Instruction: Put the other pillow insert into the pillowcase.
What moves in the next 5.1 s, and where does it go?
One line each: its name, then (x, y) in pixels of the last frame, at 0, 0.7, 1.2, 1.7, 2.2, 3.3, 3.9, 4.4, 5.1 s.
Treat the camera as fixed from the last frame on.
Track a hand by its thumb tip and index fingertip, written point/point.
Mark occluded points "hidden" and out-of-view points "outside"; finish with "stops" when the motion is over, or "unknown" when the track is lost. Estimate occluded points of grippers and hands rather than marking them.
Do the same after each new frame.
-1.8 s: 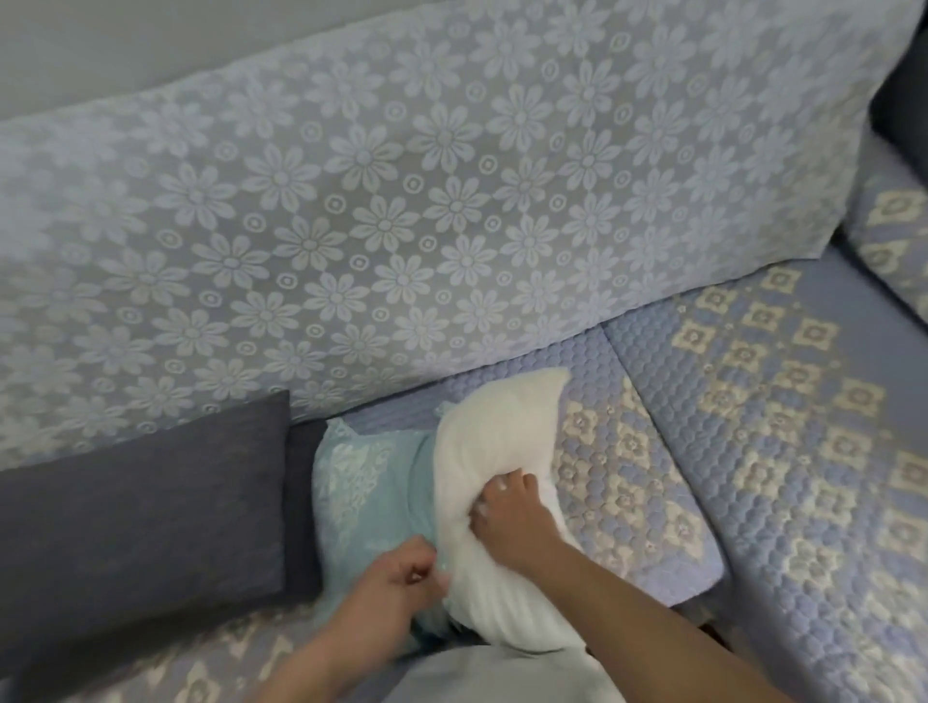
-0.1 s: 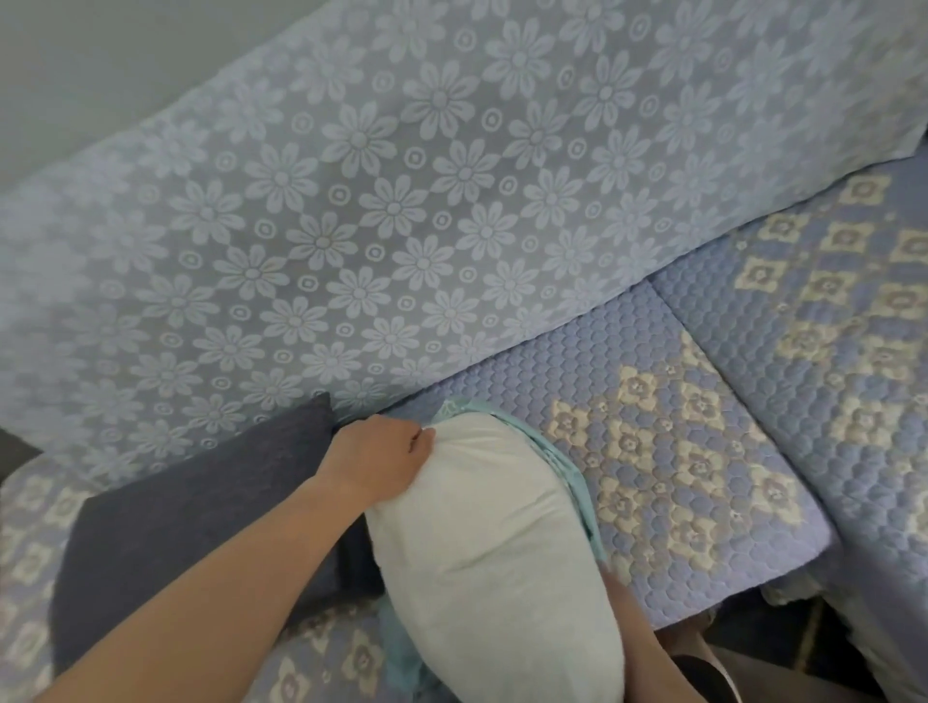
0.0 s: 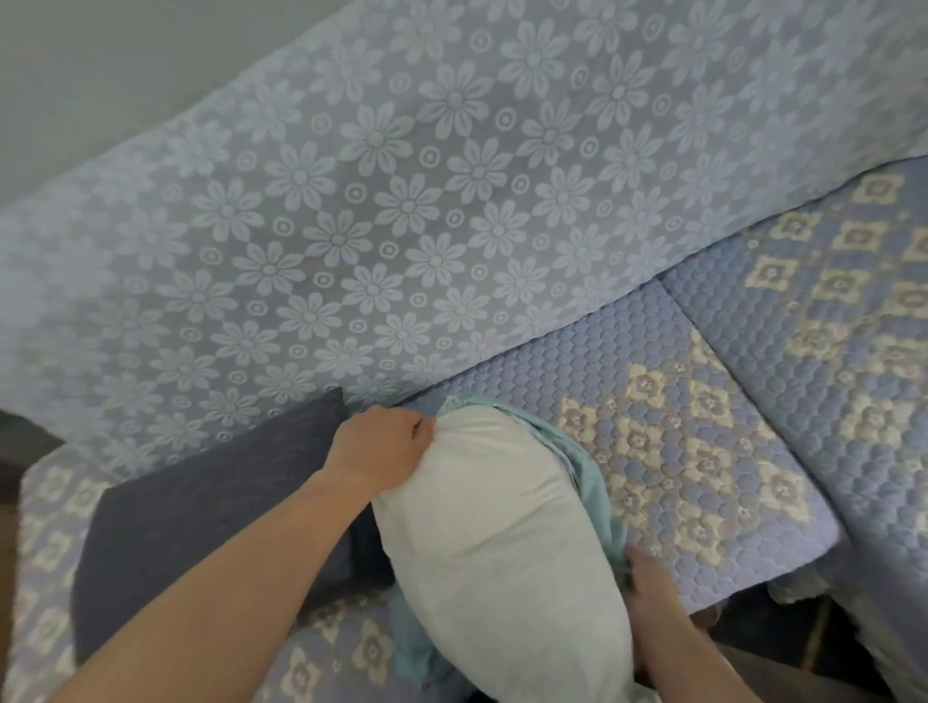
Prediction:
white pillow insert: (505, 554) (623, 557) (742, 507) outside (768, 251) (755, 349) (749, 352) (731, 353) (739, 468)
teal printed pillowcase: (580, 475) (689, 333) (656, 370) hidden outside (679, 499) (676, 459) (708, 435) (676, 470)
left hand: (424, 416)/(403, 450) (498, 450)/(486, 421) (491, 450)/(465, 439) unknown
right hand: (613, 536)/(607, 543) outside outside unknown

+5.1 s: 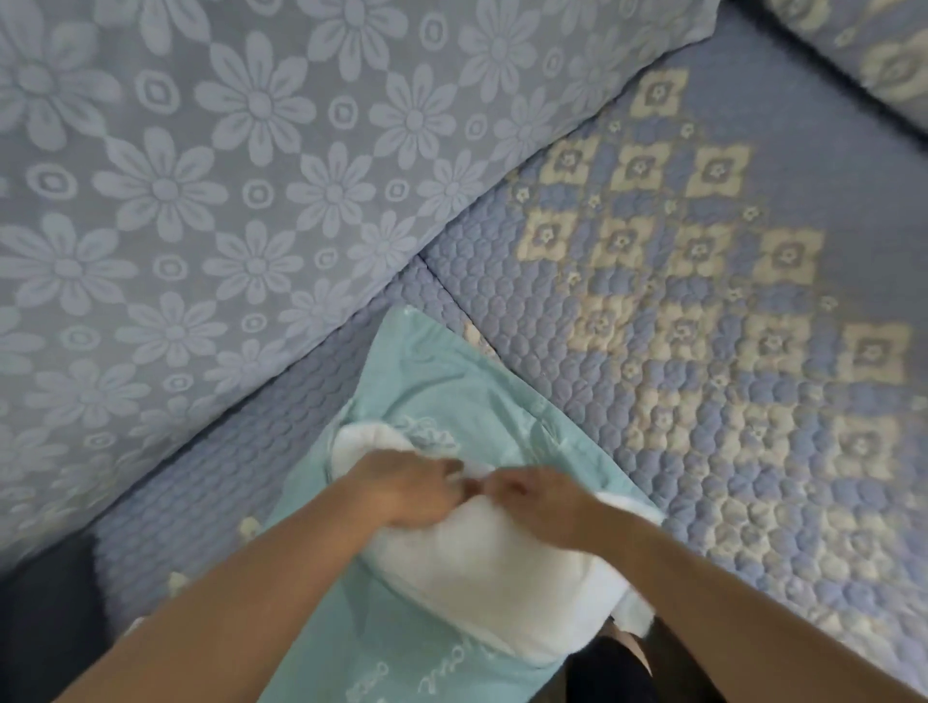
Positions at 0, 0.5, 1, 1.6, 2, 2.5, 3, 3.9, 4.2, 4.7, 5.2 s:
white pillow insert: (493, 573) (453, 661) (397, 657) outside (388, 689) (425, 667) (451, 648) (479, 615) (484, 630) (381, 574) (439, 558)
teal printed pillowcase: (406, 609) (232, 641) outside (205, 627) (176, 640) (210, 678) (268, 651) (290, 659) (290, 675) (323, 679) (328, 650)
left hand: (475, 478)/(465, 474) (433, 627)/(419, 566) (397, 532)/(389, 487) (350, 679)/(326, 670) (306, 636)/(307, 584) outside/(397, 574) (408, 515)/(385, 461) (400, 604)/(413, 548) (424, 619)/(419, 530) (444, 583)/(535, 575) (496, 592)/(473, 524)
right hand: (488, 485)/(473, 477) (396, 502)/(388, 493) unknown

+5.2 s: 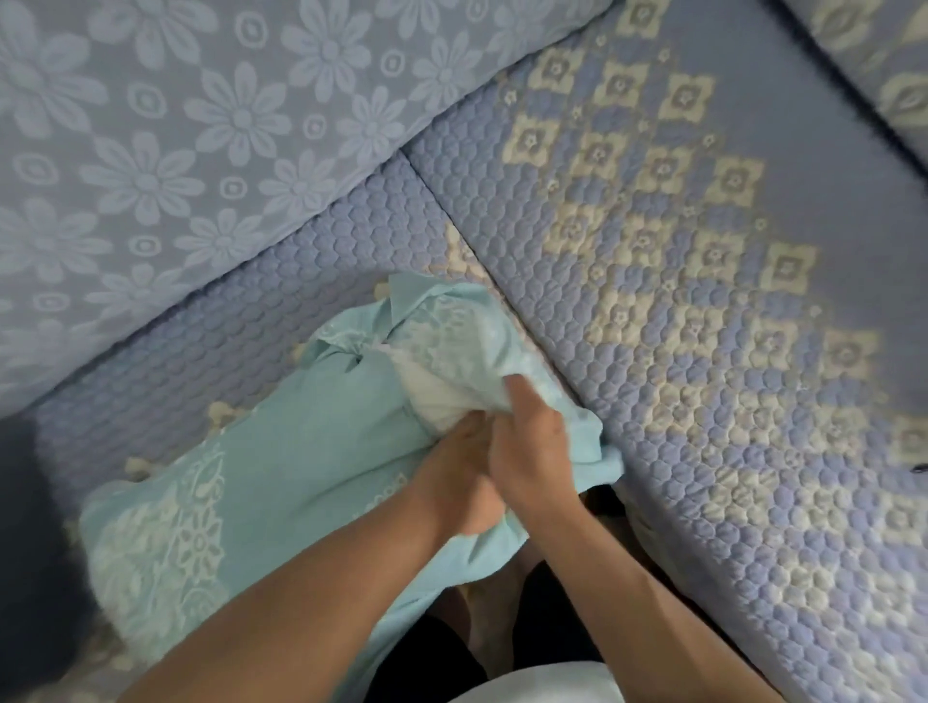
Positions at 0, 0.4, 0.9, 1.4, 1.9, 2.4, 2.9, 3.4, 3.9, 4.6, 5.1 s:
white pillow insert: (435, 399) (446, 410) (355, 462) (381, 410) (405, 425) (388, 445) hidden hidden hidden hidden hidden
teal printed pillowcase: (334, 471) (330, 478) (343, 470) (379, 479) (384, 477) (381, 489) (342, 486) (320, 467) (341, 461) (329, 530) (114, 661)
left hand: (483, 431)/(464, 377) (468, 500)/(462, 472) (469, 537)/(496, 548) (353, 375)/(388, 363) (382, 403)/(399, 372) (387, 376)/(419, 367) (318, 424)/(323, 444) (287, 402)/(243, 395) (258, 366)/(238, 354) (234, 534)/(235, 564) outside
right hand: (515, 422)/(493, 399) (514, 424)/(503, 404) (424, 496)/(425, 508) (430, 516)/(433, 475) (453, 478)/(473, 483) (440, 545)/(430, 558) (341, 589)/(381, 590) (458, 504)/(471, 494) (472, 430)/(476, 434) (226, 396)/(220, 355) (303, 209)/(305, 210)

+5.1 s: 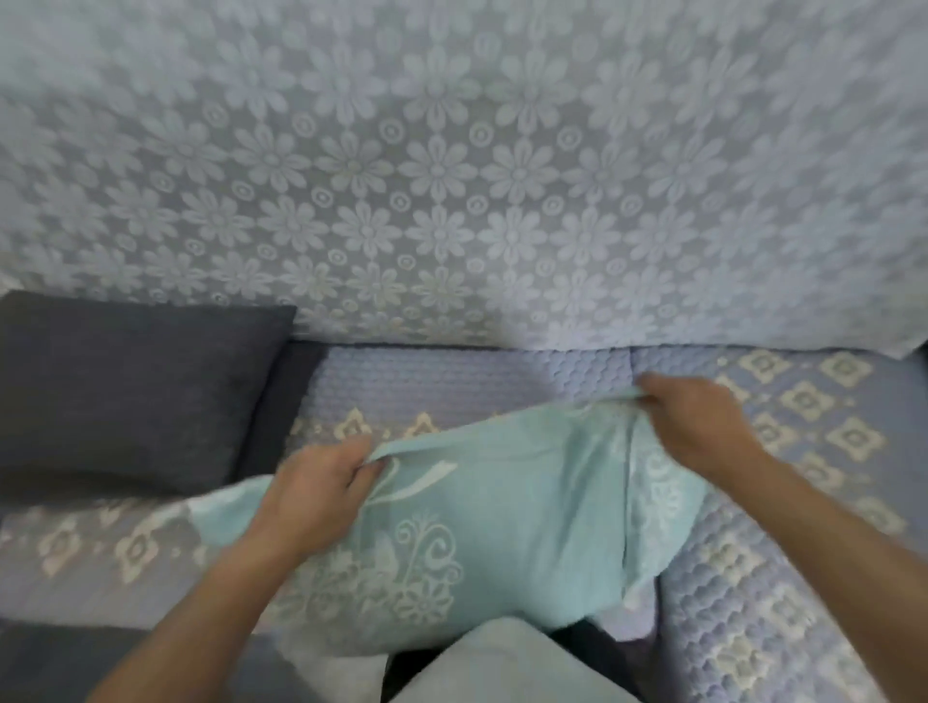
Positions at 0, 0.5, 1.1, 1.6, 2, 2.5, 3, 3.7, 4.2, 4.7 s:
teal printed pillowcase: (471, 522) (473, 402) (597, 467) (506, 402) (513, 266) (635, 325) (619, 501) (656, 491) (620, 470) (597, 467)
left hand: (376, 454)/(352, 470) (369, 365)/(331, 391) (519, 333)/(520, 343) (387, 187)/(403, 204) outside/(268, 20) outside (607, 430)/(651, 423) (710, 425)/(708, 426) (614, 489)/(598, 454) (578, 469)/(573, 437)
right hand: (653, 397)/(643, 392) (718, 349)/(712, 368) (690, 374)/(673, 352) (730, 405)/(722, 456) outside outside (781, 565)/(768, 560) (712, 490)/(718, 504) (720, 489)/(728, 500) (663, 435)/(657, 418)

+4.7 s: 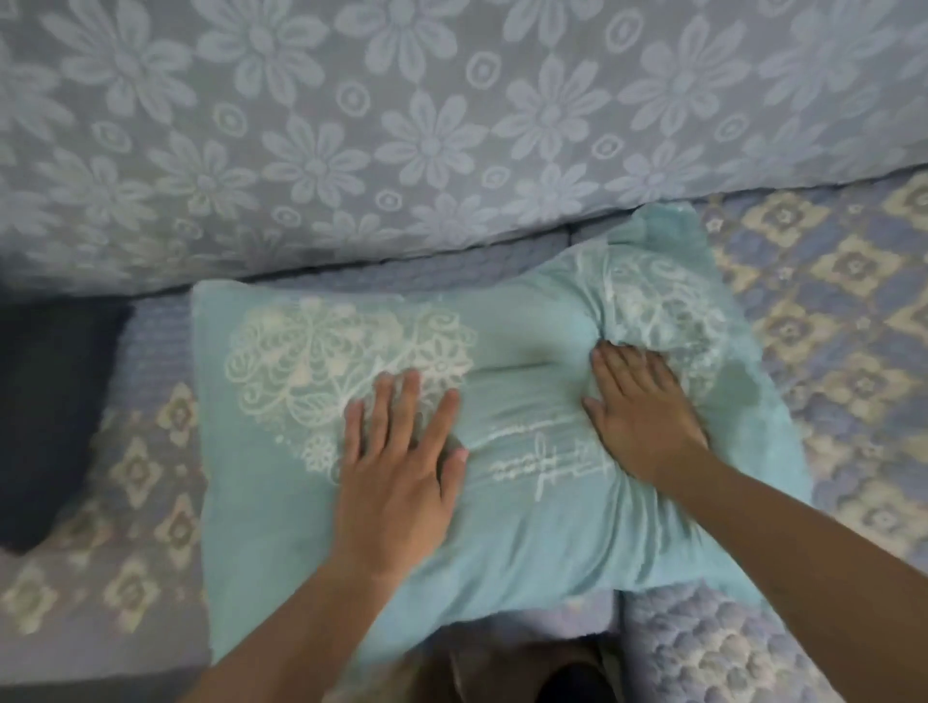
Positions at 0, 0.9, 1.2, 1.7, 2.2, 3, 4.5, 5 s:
teal printed pillowcase: (486, 442) (479, 445) (514, 434) (501, 442) (494, 459) (538, 439) (702, 407) outside
left hand: (453, 452)/(445, 398) (498, 400)/(513, 342) (621, 352)/(614, 350) (629, 424)/(620, 379) (274, 608)/(312, 608) (463, 435)/(440, 386) (419, 348)/(403, 399) (757, 223)/(671, 186)
right hand: (591, 377)/(595, 341) (618, 469)/(643, 480) (679, 458)/(684, 479) (671, 484)/(685, 469) (675, 527)/(637, 523) (635, 365)/(664, 314) outside outside

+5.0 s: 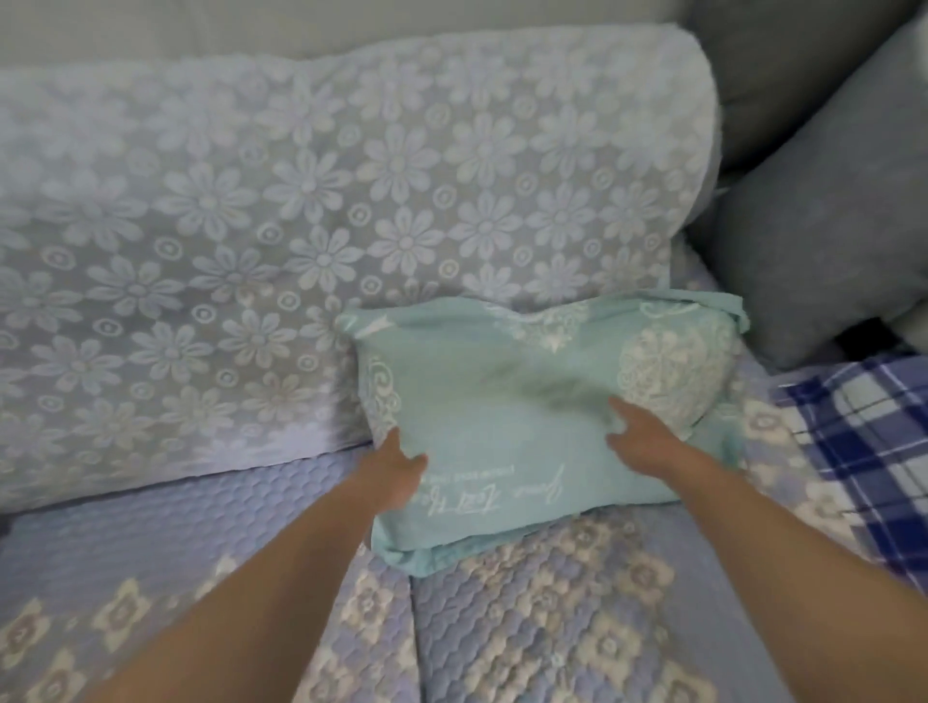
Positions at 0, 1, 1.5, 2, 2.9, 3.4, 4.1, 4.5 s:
teal printed pillowcase: (536, 417) (262, 450) (262, 450) (262, 450) (262, 450) (262, 450) (262, 450) hidden
dark gray rectangular cushion: outside outside outside outside (106, 629) (161, 474) (101, 509) outside
left hand: (420, 449)/(393, 427) outside outside outside outside outside outside outside
right hand: (606, 437)/(615, 397) outside outside outside (263, 592)/(277, 588) (255, 419)/(315, 420) (81, 517)/(104, 489) outside

